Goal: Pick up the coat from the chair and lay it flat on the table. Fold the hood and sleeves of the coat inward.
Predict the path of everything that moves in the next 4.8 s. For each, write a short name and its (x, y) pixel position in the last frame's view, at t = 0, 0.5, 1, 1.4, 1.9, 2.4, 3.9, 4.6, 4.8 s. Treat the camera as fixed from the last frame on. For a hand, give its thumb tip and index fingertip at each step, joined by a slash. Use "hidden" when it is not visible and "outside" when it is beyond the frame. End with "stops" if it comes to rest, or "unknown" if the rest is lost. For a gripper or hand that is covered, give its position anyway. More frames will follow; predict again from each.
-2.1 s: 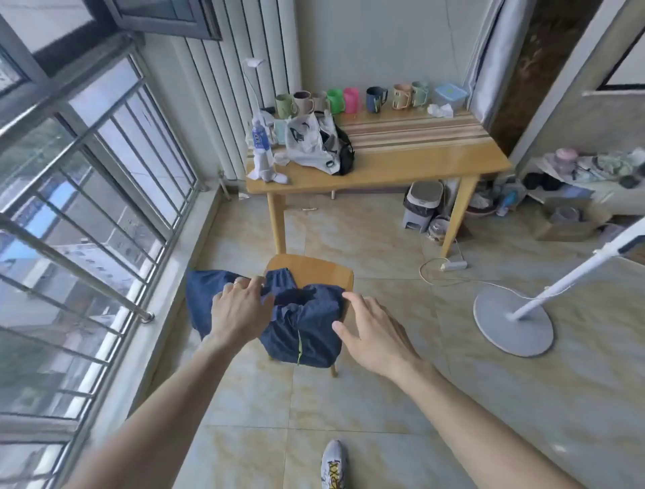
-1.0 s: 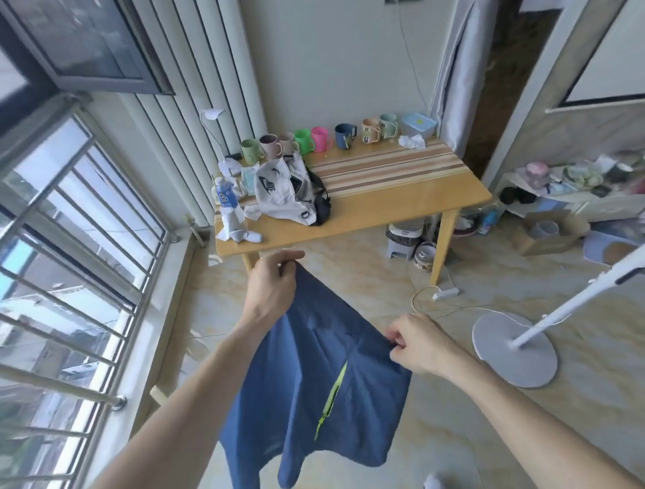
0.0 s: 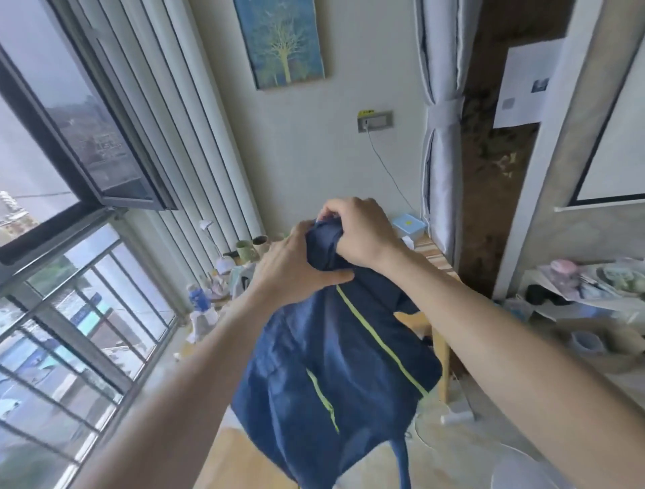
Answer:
navy blue hooded jacket: (333, 353) (334, 256) (377, 195) (374, 193) (336, 228) (325, 249) (352, 280) (350, 273) (350, 275)
left hand: (350, 272)/(316, 232) (348, 208)/(353, 187) (382, 198)/(383, 187) (337, 125)/(344, 126) (246, 153)/(252, 153) (255, 249)/(246, 253) (302, 293)/(306, 287) (327, 248)/(318, 246) (330, 253)/(323, 251)
right hand: (343, 234)/(320, 226) (378, 213)/(377, 216) (369, 114)/(360, 108) (384, 172)/(382, 152) (383, 206)/(375, 199) (396, 213)/(384, 191) (413, 287)/(418, 288) (363, 228)/(373, 231) (355, 239)/(356, 234)

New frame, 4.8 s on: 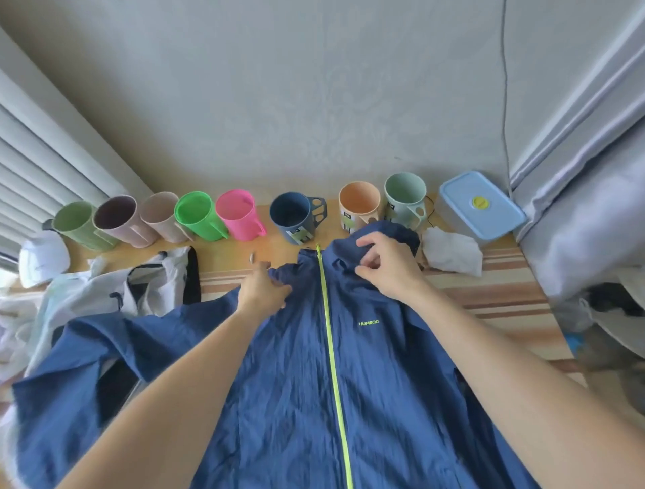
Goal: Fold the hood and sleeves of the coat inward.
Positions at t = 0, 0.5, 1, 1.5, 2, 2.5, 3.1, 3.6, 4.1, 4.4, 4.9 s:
navy blue hooded jacket: (331, 368) (336, 378) (342, 375) (340, 382) (337, 425) (337, 428) (336, 426) (363, 406) (348, 393) (356, 393) (378, 432)
left hand: (285, 288)/(270, 268) (312, 283)/(303, 275) (359, 253)/(346, 206) (256, 243)/(260, 218) (267, 328)/(270, 345) (338, 366)/(334, 327) (418, 391)/(419, 346) (416, 389)/(401, 331) (494, 389)/(498, 384) (503, 372)/(508, 351) (349, 311)/(381, 311)
right hand: (355, 269)/(359, 248) (416, 256)/(440, 278) (420, 249)/(406, 242) (434, 213)/(432, 205) (411, 345)/(420, 341) (346, 365)/(348, 326) (517, 438)/(540, 396) outside (569, 347)/(556, 359) (570, 352)/(566, 356) (464, 369)/(434, 356)

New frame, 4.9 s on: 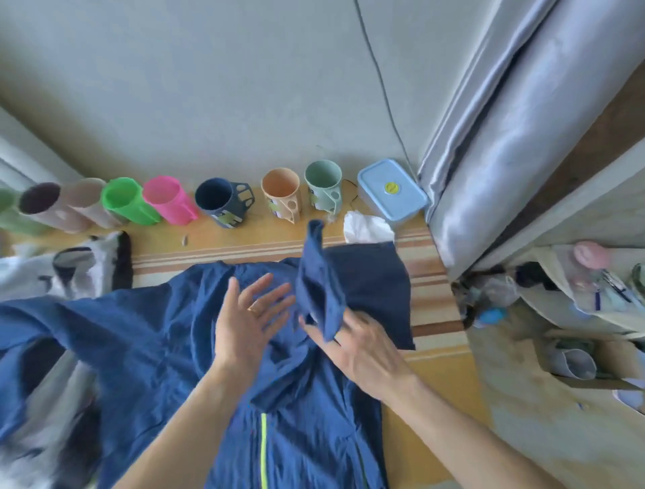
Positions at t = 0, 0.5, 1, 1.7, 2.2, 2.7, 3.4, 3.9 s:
navy blue hooded jacket: (257, 378) (238, 391) (228, 389) (206, 377) (216, 371) (152, 405) (235, 392) (248, 391)
left hand: (239, 279)/(276, 280) (215, 380)/(204, 370) (124, 335)/(143, 333) (36, 318)/outside outside outside (173, 323)/(179, 305) (227, 343)/(230, 309)
right hand: (336, 324)/(315, 316) (319, 351)/(303, 350) (291, 334)/(303, 316) (192, 345)/(211, 310) (48, 331)/(44, 304) (67, 431)/outside (337, 321)/(356, 316) (296, 319)/(304, 287)

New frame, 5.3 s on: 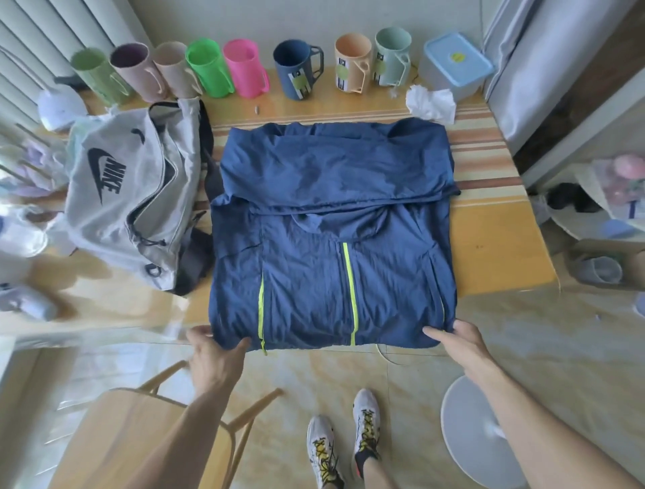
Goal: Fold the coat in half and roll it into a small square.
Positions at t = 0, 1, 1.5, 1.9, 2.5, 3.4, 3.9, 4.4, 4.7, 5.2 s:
navy blue hooded jacket: (335, 242) (357, 178) (352, 183) (346, 169) (348, 179) (419, 150) (410, 188) (410, 180) (410, 167) (406, 138)
left hand: (248, 340)/(216, 335) (234, 155)/(246, 146) (235, 147)/(236, 168) (318, 153)/(317, 132) (264, 194)/(236, 175) (474, 148)/(485, 140) (398, 180)/(406, 157) (347, 223)/(371, 196) (371, 194)/(375, 190) (360, 125)/(340, 131)
right hand: (424, 332)/(428, 328) (480, 128)/(482, 123) (442, 133)/(440, 133) (386, 145)/(387, 128) (330, 182)/(336, 157) (492, 138)/(480, 158) (412, 190)/(416, 164) (448, 236)/(432, 192) (448, 199)/(442, 195) (395, 143)/(395, 128)

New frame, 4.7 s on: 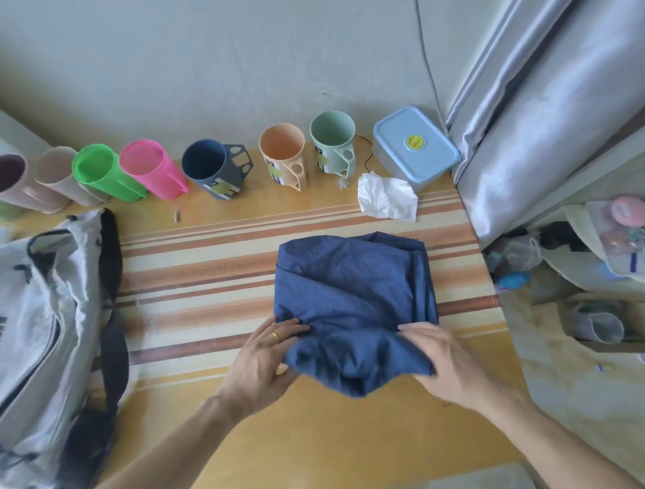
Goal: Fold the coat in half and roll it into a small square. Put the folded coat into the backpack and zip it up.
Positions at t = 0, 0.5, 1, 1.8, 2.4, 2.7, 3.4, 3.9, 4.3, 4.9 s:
navy blue hooded jacket: (355, 313) (350, 268) (351, 270) (404, 260) (411, 267) (413, 268) (179, 359) outside (8, 340) outside
light gray Nike bag: (50, 343) (50, 343) (50, 343) (50, 343) (50, 343) (50, 343) (50, 343) (50, 343) (80, 347) (55, 351)
left hand: (304, 360)/(311, 347) (289, 260)/(266, 264) (319, 280)/(302, 246) (403, 293)/(412, 287) (398, 284)/(410, 257) (416, 279)/(396, 279) (148, 399)/(131, 323) outside outside/(3, 379) outside
right hand: (402, 366)/(396, 353) (336, 277)/(338, 248) (339, 271)/(345, 240) (418, 267)/(444, 249) (421, 271)/(432, 244) (428, 267)/(437, 240) (195, 354)/(192, 325) outside (4, 332)/(6, 320) outside

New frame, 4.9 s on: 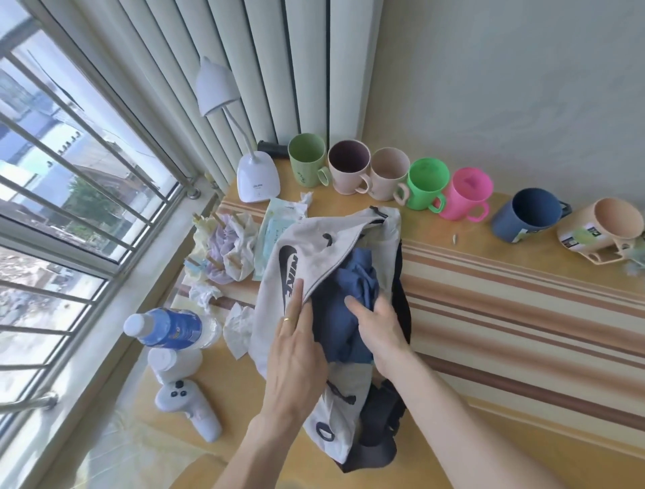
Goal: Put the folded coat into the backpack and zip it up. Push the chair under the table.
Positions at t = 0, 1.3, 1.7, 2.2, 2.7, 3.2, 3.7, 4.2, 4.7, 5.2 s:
wooden chair: (197, 477) (197, 477) (197, 477) (197, 477) (197, 477) (197, 477) (197, 477) outside outside outside
left hand: (302, 348)/(313, 297) (312, 411)/(307, 382) (324, 395)/(307, 400) (315, 400)/(303, 411) outside outside outside outside outside outside
right hand: (347, 296)/(354, 284) (318, 395)/(336, 413) (342, 308)/(364, 331) (369, 243)/(381, 242) outside outside unknown

